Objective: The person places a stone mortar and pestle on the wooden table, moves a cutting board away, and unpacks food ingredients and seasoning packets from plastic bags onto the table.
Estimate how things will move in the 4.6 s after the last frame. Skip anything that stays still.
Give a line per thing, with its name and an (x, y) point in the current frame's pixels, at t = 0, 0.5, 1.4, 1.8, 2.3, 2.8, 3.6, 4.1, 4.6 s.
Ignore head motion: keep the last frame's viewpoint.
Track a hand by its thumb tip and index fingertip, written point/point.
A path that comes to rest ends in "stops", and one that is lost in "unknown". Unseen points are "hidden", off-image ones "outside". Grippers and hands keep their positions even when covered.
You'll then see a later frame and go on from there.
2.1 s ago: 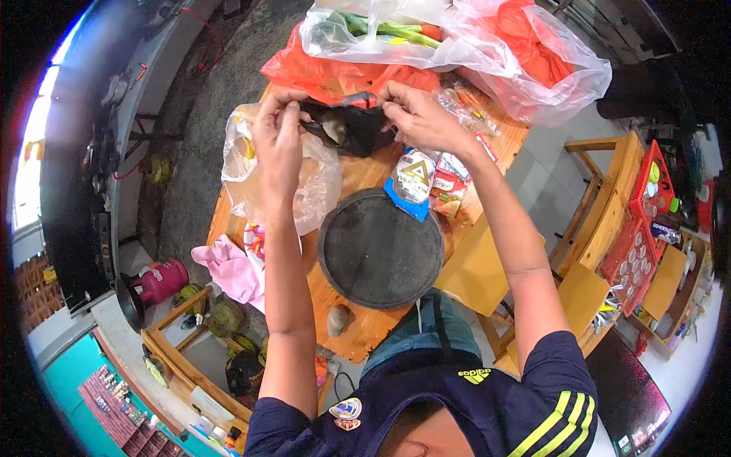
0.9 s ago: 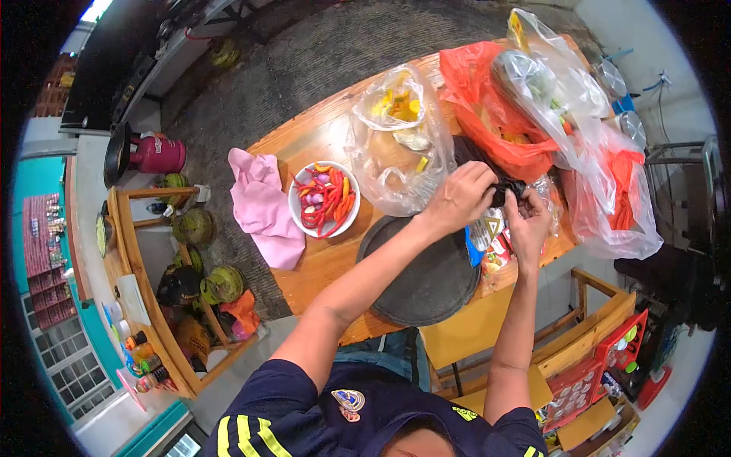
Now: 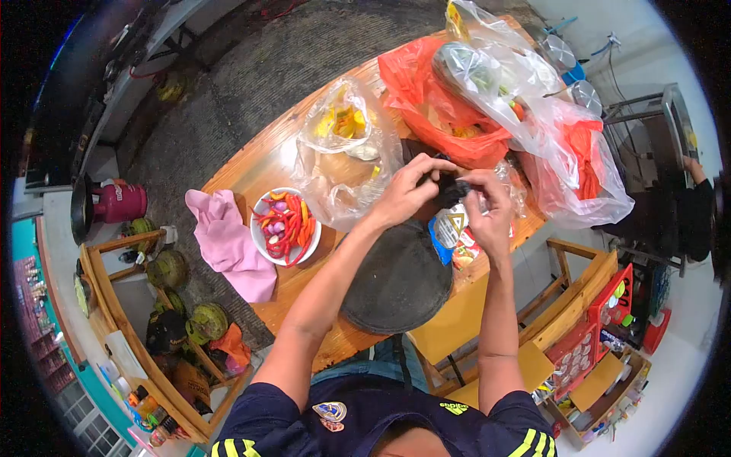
clear plastic bag of yellow groceries: (346, 157) (346, 157) (346, 157) (346, 157) (346, 157) (353, 154) (347, 147) (348, 148) (351, 142)
yellow cooking oil pouch: (456, 23) (456, 23) (456, 23) (456, 23) (456, 23) (456, 21) (460, 23) (461, 26) (517, 12)
left hand: (432, 185)/(446, 172) (438, 185)/(443, 192) (445, 183)/(453, 174) (441, 189)/(431, 184) (394, 185)/(389, 166) (319, 131)/(316, 125) (296, 104)/(307, 106) (286, 102)/(296, 99) (288, 84)/(296, 83)
right hand: (467, 192)/(464, 180) (451, 190)/(444, 176) (455, 182)/(449, 170) (462, 172)/(462, 170) (592, 100)/(581, 106) (449, 24)/(463, 29) (464, 20)/(465, 22) (474, 29)/(476, 30) outside/(539, 3)

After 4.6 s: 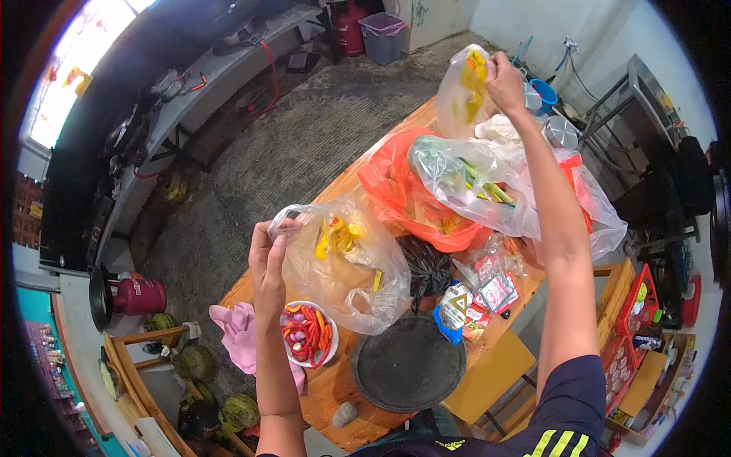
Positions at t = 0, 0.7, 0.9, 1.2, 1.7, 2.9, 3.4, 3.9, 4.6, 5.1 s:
clear plastic bag of yellow groceries: (347, 263) (349, 259) (350, 258) (339, 260) (360, 267) (357, 261) (355, 238) (328, 182) (455, 107) (459, 113)
yellow cooking oil pouch: (473, 82) (541, 107) (522, 191) (344, 293) (354, 256) hidden hidden hidden hidden hidden
left hand: (281, 235)/(288, 231) (274, 224)/(285, 223) (280, 223)/(287, 216) (296, 277)/(274, 261) (370, 351)/(368, 341) (336, 260)/(332, 236) (335, 251)/(340, 235) (319, 143)/(290, 56) (293, 339)/(288, 315) (320, 336)/(321, 314)
right hand: (487, 60)/(490, 62) (598, 73)/(583, 67) (654, 129)/(631, 110) (405, 258)/(404, 262) (384, 248)/(383, 250) (352, 275)/(354, 246) (321, 267)/(334, 206) (337, 107)/(337, 96) (474, 71)/(482, 69) (473, 81)/(479, 77)

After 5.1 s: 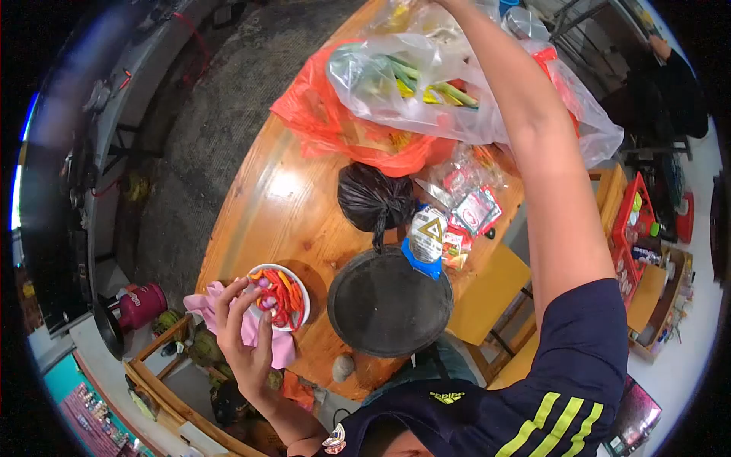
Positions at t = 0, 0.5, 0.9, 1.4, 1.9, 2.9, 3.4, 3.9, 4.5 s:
bunch of red and white seasoning sachets: (475, 210) (475, 210) (475, 210) (471, 215) (489, 193) (431, 284) (397, 287) (412, 276) (428, 274)
red Royco sachet: (456, 247) (456, 247) (456, 247) (456, 247) (456, 247) (456, 247) (463, 253) (479, 251) (495, 244)
blue and white salt packet: (426, 239) (426, 239) (426, 239) (426, 239) (435, 236) (442, 237) stops

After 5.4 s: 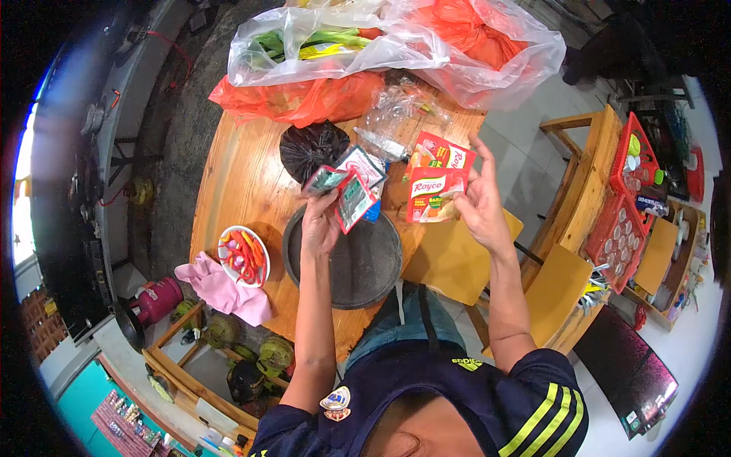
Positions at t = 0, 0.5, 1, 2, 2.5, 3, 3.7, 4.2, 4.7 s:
bunch of red and white seasoning sachets: (348, 189) (367, 192) (380, 176) (414, 169) (453, 136) (465, 143) (501, 68) (548, 14) outside
red Royco sachet: (441, 158) (422, 168) (392, 199) (452, 220) (488, 190) (504, 198) (546, 127) (583, 82) hidden
crumpled clear plastic wrapper: (400, 113) (400, 113) (400, 113) (400, 113) (411, 120) (422, 132) (467, 20) outside outside
left hand: (335, 193)/(335, 173) (307, 208)/(344, 178) (360, 183)/(348, 157) (381, 152)/(375, 135) (412, 114)/(411, 86) (443, 115)/(456, 106) (410, 36)/(408, 11) (424, 153)/(430, 140) (430, 155)/(430, 137)
right hand: (454, 196)/(470, 136) (448, 207)/(444, 147) (409, 195)/(408, 169) (427, 171)/(418, 171) (468, 141)/(458, 133) (479, 154)/(469, 135) (517, 71)/(509, 66) (564, 24)/(550, 22) outside

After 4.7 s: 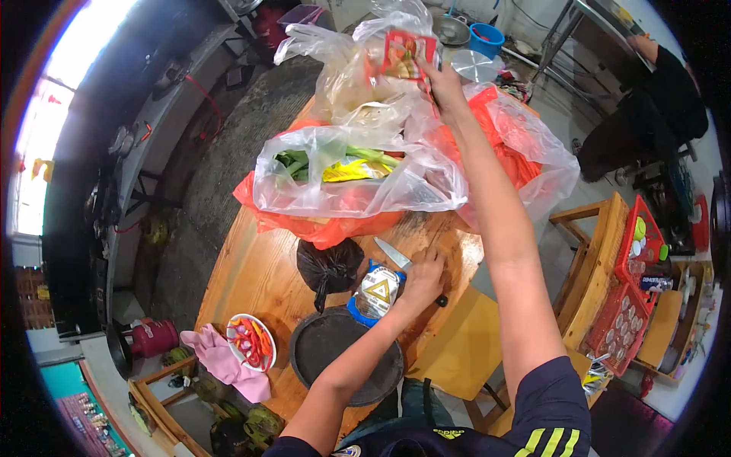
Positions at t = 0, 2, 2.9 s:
red Royco sachet: hidden (445, 339) (434, 316)
blue and white salt packet: (376, 294) (376, 294) (391, 294)
left hand: (439, 276)/(441, 259) (429, 89)/(420, 79) (358, 314)/(352, 320)
right hand: (418, 56)/(419, 58) (431, 307)/(438, 299) (407, 289)/(407, 300)

